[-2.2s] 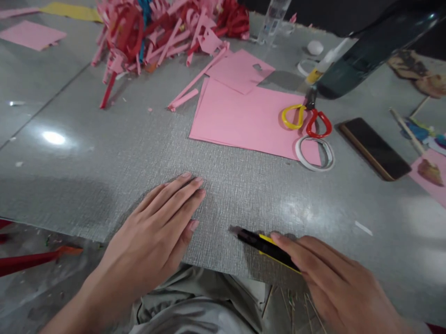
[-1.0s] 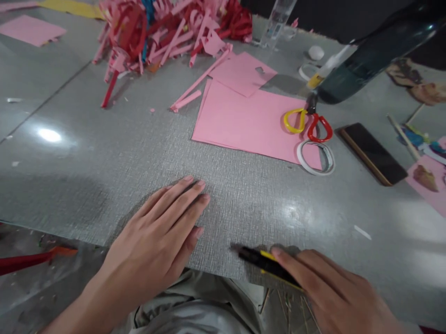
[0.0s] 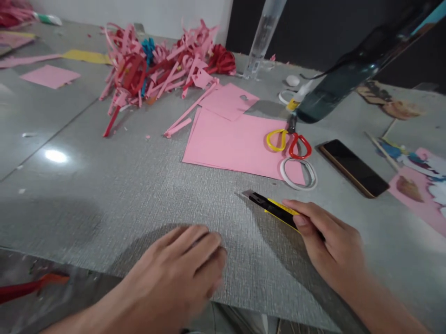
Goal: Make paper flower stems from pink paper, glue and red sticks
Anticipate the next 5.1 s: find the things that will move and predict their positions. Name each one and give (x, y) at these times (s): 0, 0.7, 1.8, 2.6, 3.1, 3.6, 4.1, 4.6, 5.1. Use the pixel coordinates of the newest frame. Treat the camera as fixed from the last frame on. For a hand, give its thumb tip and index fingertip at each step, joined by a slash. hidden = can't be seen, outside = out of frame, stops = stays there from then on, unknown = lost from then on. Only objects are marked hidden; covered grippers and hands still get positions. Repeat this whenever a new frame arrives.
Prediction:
yellow and black utility knife: (284, 214) (289, 226) (296, 186) (279, 208) (262, 239) (256, 242) (262, 233) (261, 238) (259, 240)
left hand: (219, 271)/(225, 257) (247, 203)/(245, 210) (232, 242)/(237, 194) (201, 261)/(209, 248) (192, 224)/(201, 219) stops
right hand: (297, 216)/(283, 202) (285, 226)/(274, 216) (295, 182)/(289, 186) (270, 208)/(262, 202) (261, 236)/(238, 227) (259, 238)/(236, 228) (260, 234)/(242, 225) (257, 236)/(240, 231) (257, 239)/(236, 229)

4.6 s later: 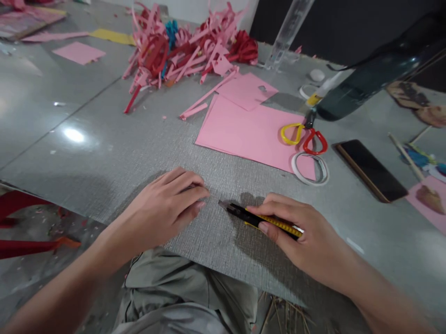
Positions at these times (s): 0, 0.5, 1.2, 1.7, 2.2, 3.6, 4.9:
yellow and black utility knife: (266, 222) (264, 223) (261, 237) (253, 234) (293, 198) (345, 163) (381, 222)
left hand: (198, 201)/(207, 199) (198, 201)/(207, 198) (199, 201)/(207, 199) (199, 201)/(207, 198) (199, 207)/(207, 206) (222, 280)/(238, 252) (185, 255)/(194, 220)
right hand: (262, 219)/(245, 213) (261, 222)/(242, 211) (262, 232)/(238, 226) (259, 230)/(234, 223) (289, 199)/(273, 186) (347, 166)/(337, 147) (409, 232)/(377, 212)

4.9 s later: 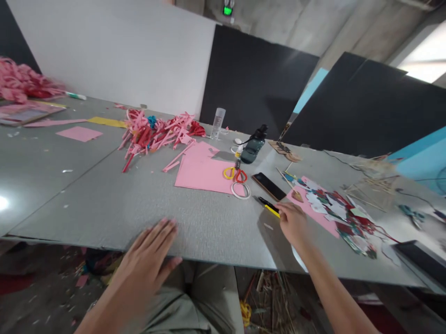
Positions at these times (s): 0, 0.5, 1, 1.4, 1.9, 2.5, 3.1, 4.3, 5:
stack of pink paper sheets: (206, 173) (206, 173) (206, 173) (206, 173) (206, 173) (206, 173) (206, 173) (210, 175) (203, 187)
left hand: (177, 256)/(181, 229) (171, 249)/(173, 221) (170, 248)/(173, 221) (170, 247)/(174, 220) (169, 247)/(173, 222) (170, 248)/(173, 221) (170, 248)/(173, 223) (182, 175)/(185, 175) (185, 204)/(189, 209)
right hand: (282, 211)/(273, 206) (265, 237)/(260, 228) (273, 228)/(267, 226) (272, 228)/(267, 226) (271, 230)/(265, 226) (273, 227)/(270, 228) (275, 228)/(271, 229) (276, 228)/(270, 227) (237, 193)/(233, 180)

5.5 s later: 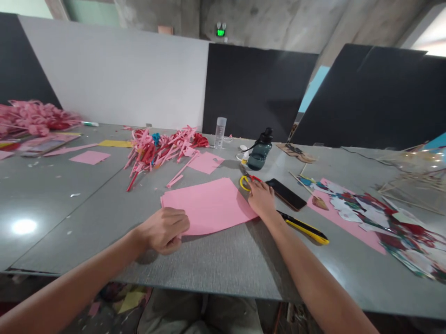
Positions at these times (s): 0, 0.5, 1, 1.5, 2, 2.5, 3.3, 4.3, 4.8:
stack of pink paper sheets: (208, 206) (179, 245) (175, 240) (176, 242) (178, 242) (177, 242) (176, 242) (178, 240) (179, 236)
left hand: (176, 233)/(177, 240) (108, 288)/(105, 283) (113, 287)/(103, 279) (112, 290)/(101, 282) (114, 290)/(102, 283) (114, 292)/(105, 285) (114, 292)/(104, 279) (196, 300)/(183, 250) (188, 278)/(186, 246)
right hand: (252, 192)/(246, 181) (192, 217)/(192, 195) (188, 196)/(177, 186) (193, 202)/(178, 190) (191, 204)/(178, 191) (194, 201)/(180, 192) (186, 199)/(177, 199) (185, 199)/(178, 200) (189, 197)/(181, 196)

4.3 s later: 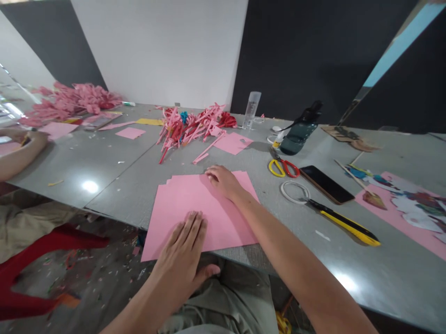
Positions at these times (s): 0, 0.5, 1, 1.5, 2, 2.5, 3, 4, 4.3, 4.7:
left hand: (218, 263)/(208, 220) (211, 244)/(210, 217) (207, 232)/(208, 217) (210, 228)/(208, 217) (207, 230)/(208, 219) (208, 229)/(209, 216) (205, 239)/(206, 220) (214, 248)/(211, 211) (206, 282)/(204, 236) (215, 251)/(210, 214)
right hand: (211, 177)/(204, 176) (214, 175)/(207, 174) (219, 173)/(211, 172) stops

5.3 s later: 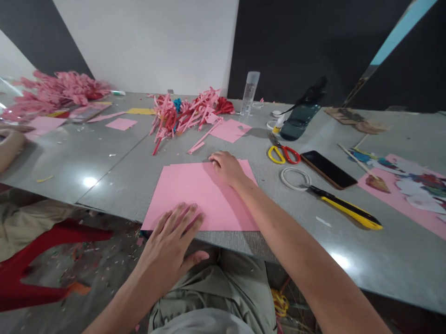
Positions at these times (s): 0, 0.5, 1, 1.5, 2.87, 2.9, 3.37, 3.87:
stack of pink paper sheets: (202, 196) (202, 195) (203, 195) (202, 195) (204, 196) (204, 196) (206, 207) (195, 230)
left hand: (206, 252)/(204, 216) (194, 245)/(199, 217) (194, 244)/(199, 219) (191, 243)/(198, 217) (191, 235)/(200, 210) (190, 235)/(199, 209) (169, 221)/(167, 197) (151, 242)/(156, 237)
right hand: (216, 162)/(208, 162) (216, 162)/(208, 162) (216, 162)/(208, 162) (216, 163)/(208, 162) (211, 165)/(212, 164) (211, 166)/(213, 164) (202, 168)/(209, 170) (187, 180)/(202, 185)

